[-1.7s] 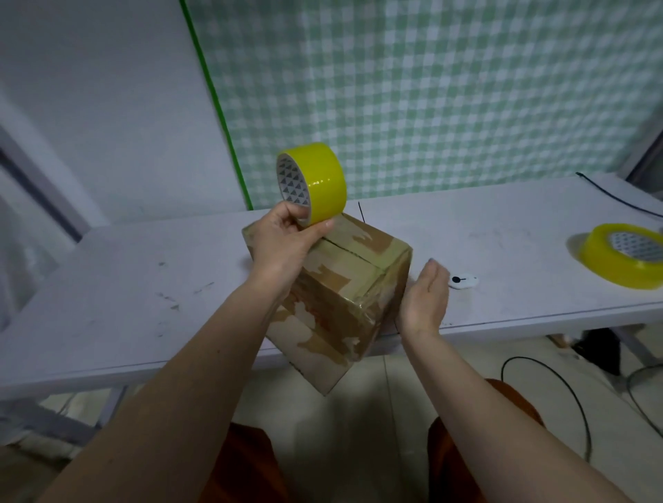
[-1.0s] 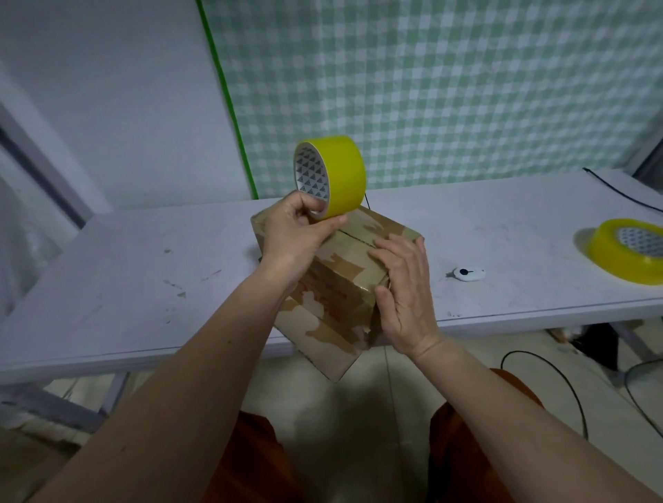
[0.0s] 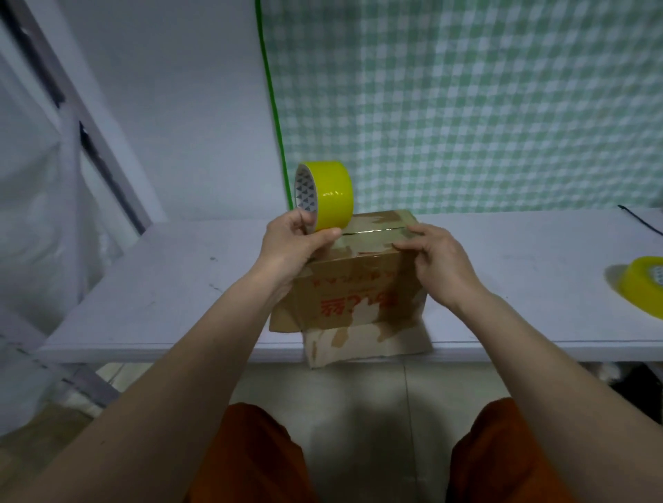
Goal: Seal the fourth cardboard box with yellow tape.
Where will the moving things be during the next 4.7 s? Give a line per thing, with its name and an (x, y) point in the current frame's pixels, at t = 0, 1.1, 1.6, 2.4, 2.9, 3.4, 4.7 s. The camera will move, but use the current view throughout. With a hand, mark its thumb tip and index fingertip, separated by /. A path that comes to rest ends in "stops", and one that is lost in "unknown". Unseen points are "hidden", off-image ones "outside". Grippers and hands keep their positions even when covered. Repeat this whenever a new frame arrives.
small brown cardboard box with red print: (357, 282) (353, 282) (353, 282) (356, 261) (355, 266) stops
smaller yellow tape roll: (323, 195) (389, 221) (391, 233) (403, 209) (406, 215) (388, 238) (412, 221)
left hand: (342, 233)/(322, 229) (339, 248)/(335, 240) (317, 204)/(322, 218) (345, 224)/(346, 234) (321, 218)/(326, 224) (300, 224)/(307, 236) (295, 241)/(297, 252)
right hand: (421, 251)/(397, 238) (400, 235)/(396, 235) (418, 235)/(411, 246) (418, 211)/(409, 211) (429, 230)/(419, 196) (408, 235)/(407, 232) (451, 220)/(424, 164)

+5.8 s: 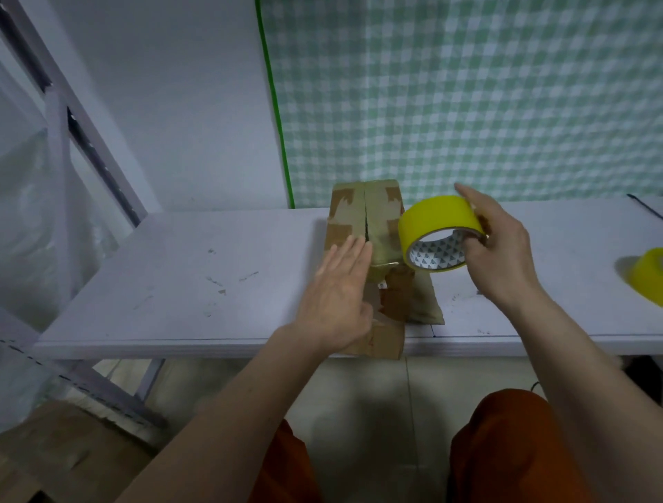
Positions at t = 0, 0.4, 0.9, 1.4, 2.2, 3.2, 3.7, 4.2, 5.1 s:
small brown cardboard box with red print: (370, 261) (379, 262) (385, 260) (394, 251) (394, 251) (394, 251) (394, 251) (394, 251) (358, 264)
smaller yellow tape roll: (439, 233) (465, 265) (474, 286) (461, 286) (472, 257) (474, 232) (517, 255) (494, 276) (493, 276)
small white box cutter: hidden hidden hidden hidden (498, 294) (485, 293) (576, 299) (563, 306) (558, 308)
left hand: (365, 294)/(368, 236) (371, 299)/(385, 240) (382, 303)/(398, 246) (465, 245)/(439, 246) (466, 252)/(461, 254) (465, 237)/(458, 234) (516, 276)/(502, 272) (500, 308)/(488, 284) (374, 272)/(357, 237)
right hand: (474, 236)/(460, 181) (497, 274)/(475, 228) (510, 301)/(484, 254) (487, 291)/(477, 266) (490, 293)/(499, 288) (474, 290)/(472, 279) (579, 300)/(576, 298) (563, 305)/(578, 302) (361, 220)/(349, 224)

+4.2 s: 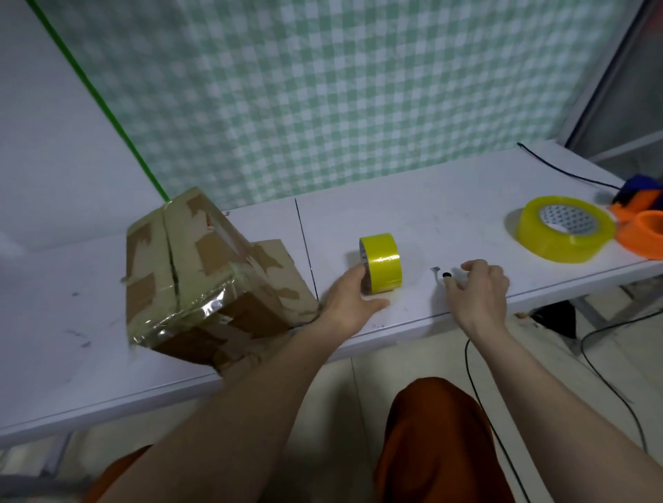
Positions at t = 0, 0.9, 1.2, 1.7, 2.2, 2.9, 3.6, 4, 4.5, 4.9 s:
small brown cardboard box with red print: (207, 282) (195, 296) (196, 290) (208, 286) (193, 291) (190, 293) (200, 273) (184, 281) (60, 313) (92, 303)
left hand: (388, 297)/(377, 271) (193, 312)/(195, 262) (186, 313)/(196, 261) (222, 318)/(195, 270) (184, 351)/(170, 270) (121, 332)/(156, 267) (186, 268)/(206, 256) (148, 298)/(151, 271) (130, 313)/(78, 265) (127, 313)/(125, 272)
right hand: (451, 278)/(466, 270) (182, 245)/(183, 247) (236, 229)/(211, 247) (217, 302)/(218, 253) (174, 326)/(185, 281) (138, 321)/(172, 283) (269, 239)/(256, 246) (291, 264)/(292, 265) (190, 322)/(197, 293) (183, 331)/(220, 300)

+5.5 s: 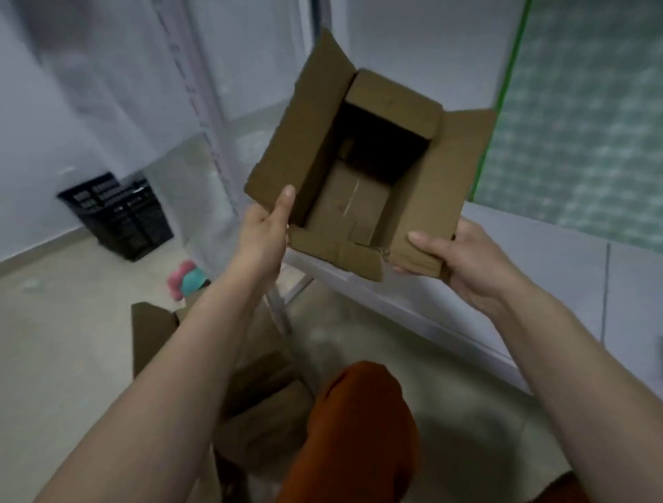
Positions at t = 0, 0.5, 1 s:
small brown cardboard box with red print: (365, 174) (157, 295) (153, 345)
left hand: (297, 179)/(300, 198) (80, 329)/(91, 325) (117, 367)/(126, 373)
right hand: (410, 236)/(404, 221) (213, 305)/(218, 296) (200, 322)/(199, 320)

